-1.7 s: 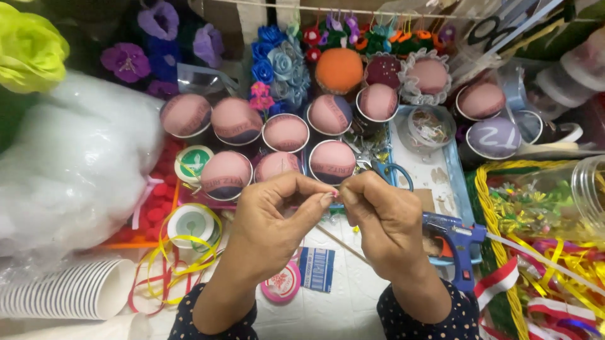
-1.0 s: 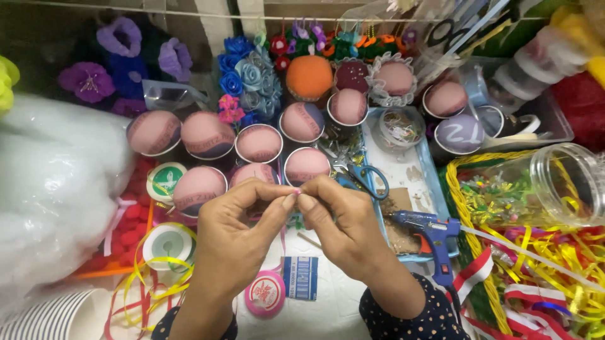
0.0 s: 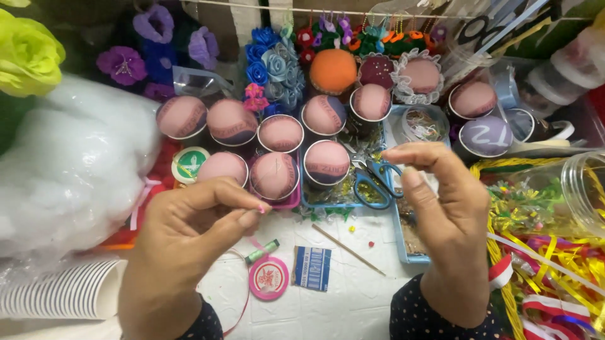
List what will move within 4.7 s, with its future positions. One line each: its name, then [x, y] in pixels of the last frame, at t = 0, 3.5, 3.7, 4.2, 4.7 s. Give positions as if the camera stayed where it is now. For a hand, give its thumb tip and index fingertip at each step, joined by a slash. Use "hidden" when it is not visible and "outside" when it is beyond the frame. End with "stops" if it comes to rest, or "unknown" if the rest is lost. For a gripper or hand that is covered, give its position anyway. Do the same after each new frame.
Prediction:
thin pink ribbon: [264, 207] [279, 171] [282, 169] [284, 169] [309, 200]
sewing needle with thread: hidden [393, 200] [395, 200] [400, 204] [314, 209]
left hand: [255, 214]/[262, 210] [280, 170]/[286, 166] [282, 170]/[287, 167] [285, 172]/[290, 169] [305, 201]/[311, 198]

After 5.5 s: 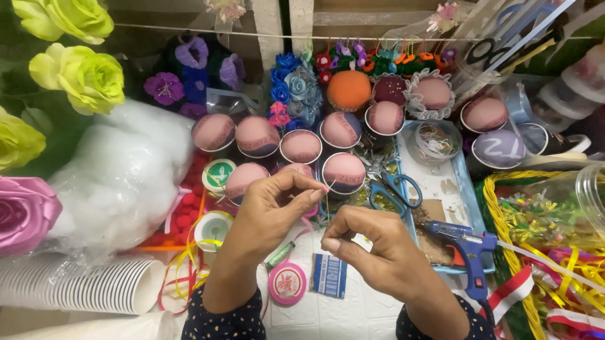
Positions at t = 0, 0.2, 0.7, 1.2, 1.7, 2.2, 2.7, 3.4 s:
thin pink ribbon: [324, 189] [325, 190] [336, 202] [339, 201] [340, 204] [333, 192] [331, 188] [317, 176]
sewing needle with thread: [330, 188] [332, 186] [348, 198] [345, 202] [347, 204] [334, 199] [332, 197] [320, 193]
left hand: [321, 193]/[327, 191] [322, 193]/[327, 191] [331, 202]/[337, 205] [335, 206]/[339, 207] [335, 208]/[338, 207] [329, 196]/[335, 194] [325, 192]/[330, 189] [312, 181]/[318, 180]
right hand: [325, 241]/[333, 246] [330, 243]/[339, 249] [362, 200]/[361, 170] [357, 203]/[347, 196] [358, 199]/[358, 209] [348, 209]/[341, 206] [324, 217]/[327, 218] [320, 226]/[312, 232]

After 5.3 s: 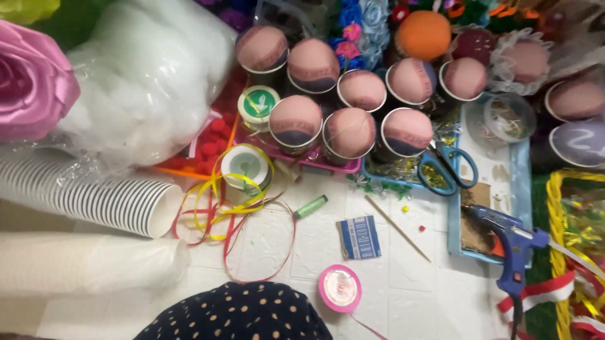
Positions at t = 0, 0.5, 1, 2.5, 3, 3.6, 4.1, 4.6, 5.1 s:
thin pink ribbon: hidden hidden hidden [401, 306] [339, 266] [400, 179] [426, 154] [426, 152] [433, 154]
pink ribbon spool: hidden [339, 283] [339, 283] [347, 278] [302, 232] hidden hidden hidden [318, 197]
sewing needle with thread: hidden hidden hidden hidden hidden [419, 187] [464, 145] hidden hidden

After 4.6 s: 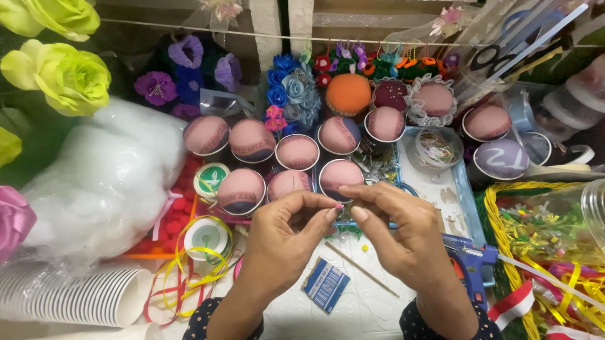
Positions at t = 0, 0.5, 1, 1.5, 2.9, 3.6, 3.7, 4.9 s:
thin pink ribbon: [339, 206] [342, 208] [340, 206] [334, 204] [339, 206] [341, 210] [341, 210] [342, 233]
left hand: [335, 213]/[340, 209] [338, 215]/[333, 204] [335, 214]/[339, 224] [330, 210]/[335, 218] [331, 207]/[336, 208] [335, 213]/[338, 213] [332, 211]/[338, 210] [334, 232]/[339, 235]
right hand: [357, 209]/[342, 192] [345, 207]/[345, 213] [346, 207]/[346, 213] [349, 206]/[338, 204] [348, 206]/[342, 202] [345, 212]/[347, 216] [345, 212]/[349, 218] [384, 208]/[378, 201]

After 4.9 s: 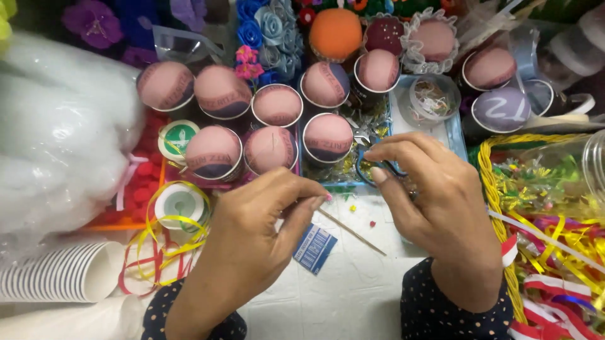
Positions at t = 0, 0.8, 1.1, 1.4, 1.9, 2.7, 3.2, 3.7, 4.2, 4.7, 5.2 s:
thin pink ribbon: [328, 197] [327, 185] [327, 181] [323, 180] [312, 172] [307, 168] [320, 172] [321, 177] [320, 176] [323, 167] [323, 170]
left hand: [318, 197]/[324, 200] [319, 187]/[320, 187] [318, 187]/[326, 181] [316, 184]/[321, 187] [305, 178]/[310, 191] [301, 171]/[310, 171] [314, 176]/[319, 173] [316, 181]/[316, 182] [317, 184]/[318, 179] [324, 185]/[320, 178] [320, 183]/[323, 173]
right hand: [375, 167]/[369, 159] [338, 184]/[334, 189] [339, 177]/[339, 188] [335, 177]/[336, 183] [328, 177]/[319, 177] [330, 168]/[324, 166] [328, 175]/[324, 172] [330, 174]/[329, 178] [327, 177]/[324, 178] [332, 164]/[329, 173] [332, 164]/[331, 174]

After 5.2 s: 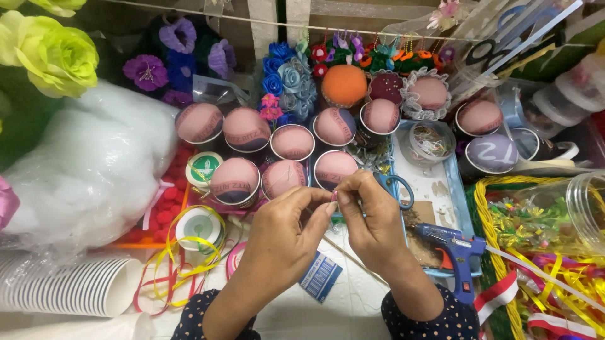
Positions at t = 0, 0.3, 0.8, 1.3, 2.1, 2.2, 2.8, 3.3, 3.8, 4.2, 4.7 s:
thin pink ribbon: [334, 196] [330, 197] [327, 200] [331, 198] [324, 195] [324, 195] [320, 196] [317, 190] [314, 188] [317, 193] [317, 196]
left hand: [331, 207]/[334, 199] [326, 204]/[328, 201] [329, 207]/[328, 210] [334, 210]/[340, 209] [320, 203]/[322, 206] [319, 203]/[323, 206] [317, 201]/[319, 209] [310, 195]/[323, 196] [308, 191]/[320, 192] [313, 192]/[322, 199] [312, 192]/[311, 204]
right hand: [342, 192]/[340, 200] [336, 194]/[333, 200] [337, 192]/[332, 197] [343, 189]/[338, 197] [332, 192]/[332, 201] [333, 191]/[333, 201] [334, 194]/[328, 197] [333, 197]/[322, 189] [330, 200]/[317, 184] [337, 194]/[326, 182] [331, 195]/[329, 205]

